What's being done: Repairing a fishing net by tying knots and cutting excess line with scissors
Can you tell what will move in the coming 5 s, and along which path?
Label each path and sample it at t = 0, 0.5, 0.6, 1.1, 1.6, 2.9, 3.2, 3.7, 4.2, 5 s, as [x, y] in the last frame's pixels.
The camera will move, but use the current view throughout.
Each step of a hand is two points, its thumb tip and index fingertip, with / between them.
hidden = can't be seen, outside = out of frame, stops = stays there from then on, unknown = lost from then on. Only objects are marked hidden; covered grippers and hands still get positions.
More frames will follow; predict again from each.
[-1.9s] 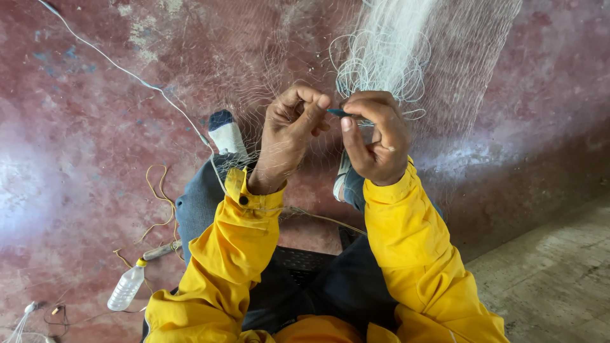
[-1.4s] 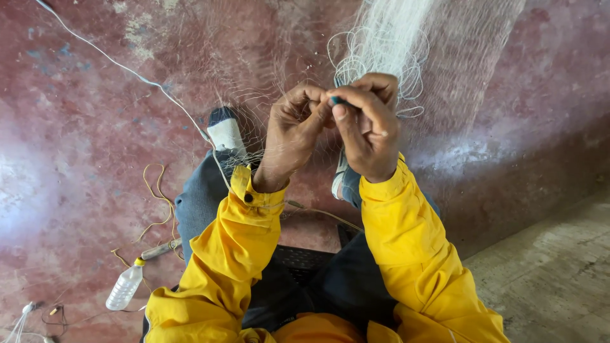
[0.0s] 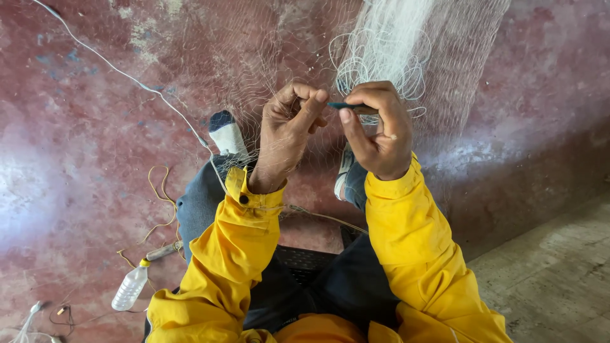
blue netting needle: [349, 107] [407, 94] [424, 91] [361, 118] [363, 147] [390, 119] [363, 120] [337, 112] [342, 121] [334, 121]
white fishing net: [389, 55] [382, 56] [381, 55] [381, 55] [383, 57] [365, 70] [353, 69] [359, 60] [365, 59] [365, 63]
left hand: [324, 95]/[323, 102] [315, 89]/[316, 102] [308, 87]/[313, 103] [312, 87]/[317, 97] [305, 79]/[308, 91] [258, 103]/[269, 99] [259, 108]/[264, 98] [258, 95]/[261, 85] [265, 92]/[276, 82] [275, 98]/[284, 91]
right hand: [347, 108]/[347, 100] [449, 87]/[437, 81] [456, 80]/[447, 76] [338, 122]/[336, 117] [335, 160]/[328, 155] [369, 128]/[366, 98] [343, 135]/[337, 96] [320, 116]/[318, 103] [323, 127]/[327, 125] [315, 121]/[321, 115]

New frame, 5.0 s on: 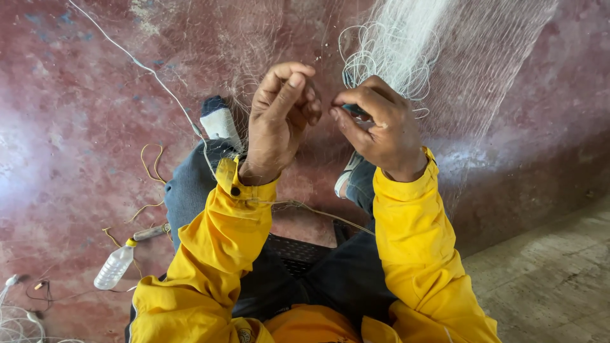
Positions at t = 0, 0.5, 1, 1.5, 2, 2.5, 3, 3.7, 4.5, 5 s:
blue netting needle: [355, 111] [380, 99] [364, 99] [360, 96] [338, 118] [360, 200] [347, 251] [347, 99] [366, 104] [461, 83]
left hand: [298, 80]/[308, 74] [334, 100]/[340, 88] [316, 85]/[321, 80] [316, 84]/[321, 83] [325, 93]/[328, 89] [310, 84]/[313, 83] [322, 93]/[320, 93] [325, 82]/[313, 92] [329, 88]/[322, 91] [333, 91]/[335, 71]
right hand: [334, 109]/[342, 103] [352, 94]/[351, 91] [344, 95]/[344, 94] [371, 94]/[347, 84] [337, 120]/[329, 108] [360, 210]/[340, 208] [354, 249]/[336, 259] [351, 99]/[342, 89] [365, 108]/[354, 98] [452, 90]/[448, 83]

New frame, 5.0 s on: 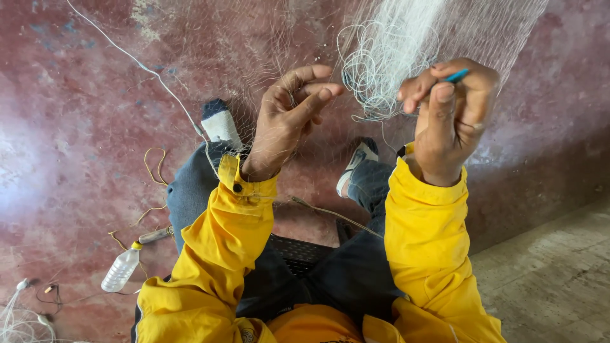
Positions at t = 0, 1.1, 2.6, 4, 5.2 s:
blue netting needle: [452, 79] [404, 105] [427, 92] [365, 157] [343, 111]
left hand: [326, 90]/[329, 71] [323, 92]/[324, 92] [327, 94]/[327, 98] [307, 98]/[308, 97] [317, 123]/[309, 90]
right hand: [443, 86]/[439, 80] [377, 110]/[375, 107] [403, 98]/[394, 98] [355, 180]/[337, 168] [348, 112]/[340, 97]

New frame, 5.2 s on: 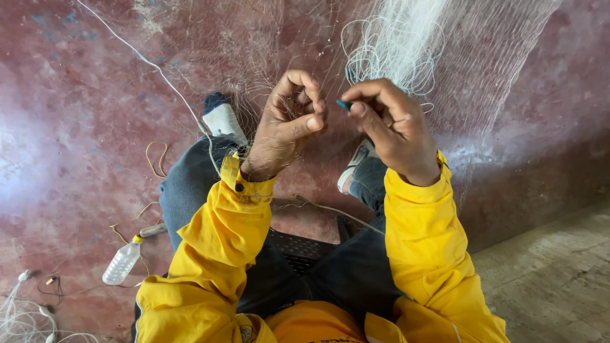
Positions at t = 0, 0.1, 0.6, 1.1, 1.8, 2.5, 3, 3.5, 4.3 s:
blue netting needle: [348, 106] [343, 102] [337, 110] [337, 148] [449, 99] [369, 99] [371, 119] [380, 120] [379, 99]
left hand: [322, 118]/[313, 85] [323, 116]/[316, 85] [301, 91]/[321, 87] [312, 98]/[326, 83] [328, 105]/[335, 100] [343, 117]/[342, 103] [350, 117]/[343, 105] [351, 107]/[342, 103] [311, 96]/[309, 91]
right hand: [353, 107]/[345, 92] [350, 104]/[349, 94] [336, 123]/[338, 92] [336, 169]/[334, 159] [468, 95]/[478, 80] [365, 107]/[354, 109] [353, 129]/[344, 130] [354, 133]/[350, 127] [354, 115]/[351, 113]

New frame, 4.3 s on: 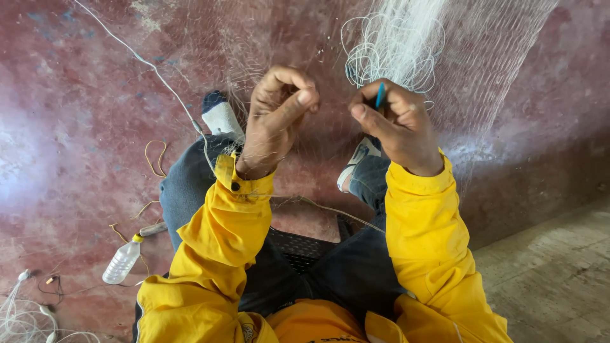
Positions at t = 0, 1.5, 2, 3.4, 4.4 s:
blue netting needle: [379, 97] [410, 82] [506, 55] [461, 115] [356, 102]
left hand: [311, 94]/[309, 89] [306, 94]/[299, 94] [305, 93]/[297, 98] [311, 94]/[301, 103] [321, 97]/[294, 106]
right hand: [355, 113]/[351, 111] [413, 89]/[394, 79] [532, 60]/[545, 44] [473, 134]/[481, 124] [352, 99]/[346, 87]

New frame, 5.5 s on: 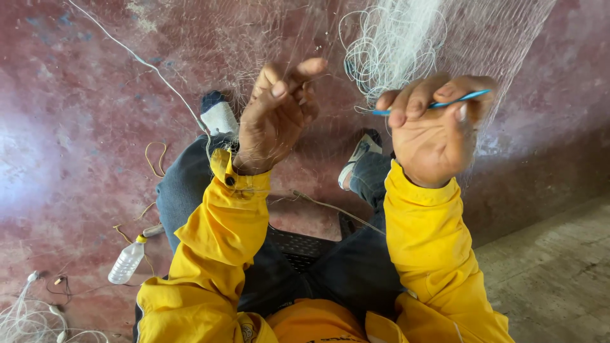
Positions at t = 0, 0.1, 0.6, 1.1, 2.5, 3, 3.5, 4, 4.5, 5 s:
blue netting needle: [431, 105] [431, 110] [350, 155] [339, 158] [391, 116] [376, 91] [342, 117] [330, 101] [340, 103] [360, 118]
left hand: [284, 87]/[276, 92] [282, 86]/[274, 93] [293, 92]/[284, 104] [307, 97]/[284, 97] [268, 74]/[261, 81] [271, 77]/[257, 83] [306, 92]/[275, 93] [306, 92]/[273, 100] [316, 89]/[301, 105] [313, 83]/[288, 97]
right hand: [455, 104]/[445, 101] [435, 115]/[422, 110] [351, 162]/[333, 160] [343, 165]/[323, 165] [404, 114]/[397, 111] [380, 91]/[362, 84] [337, 127]/[322, 104] [339, 104]/[329, 90] [343, 106]/[339, 92] [376, 131]/[379, 126]

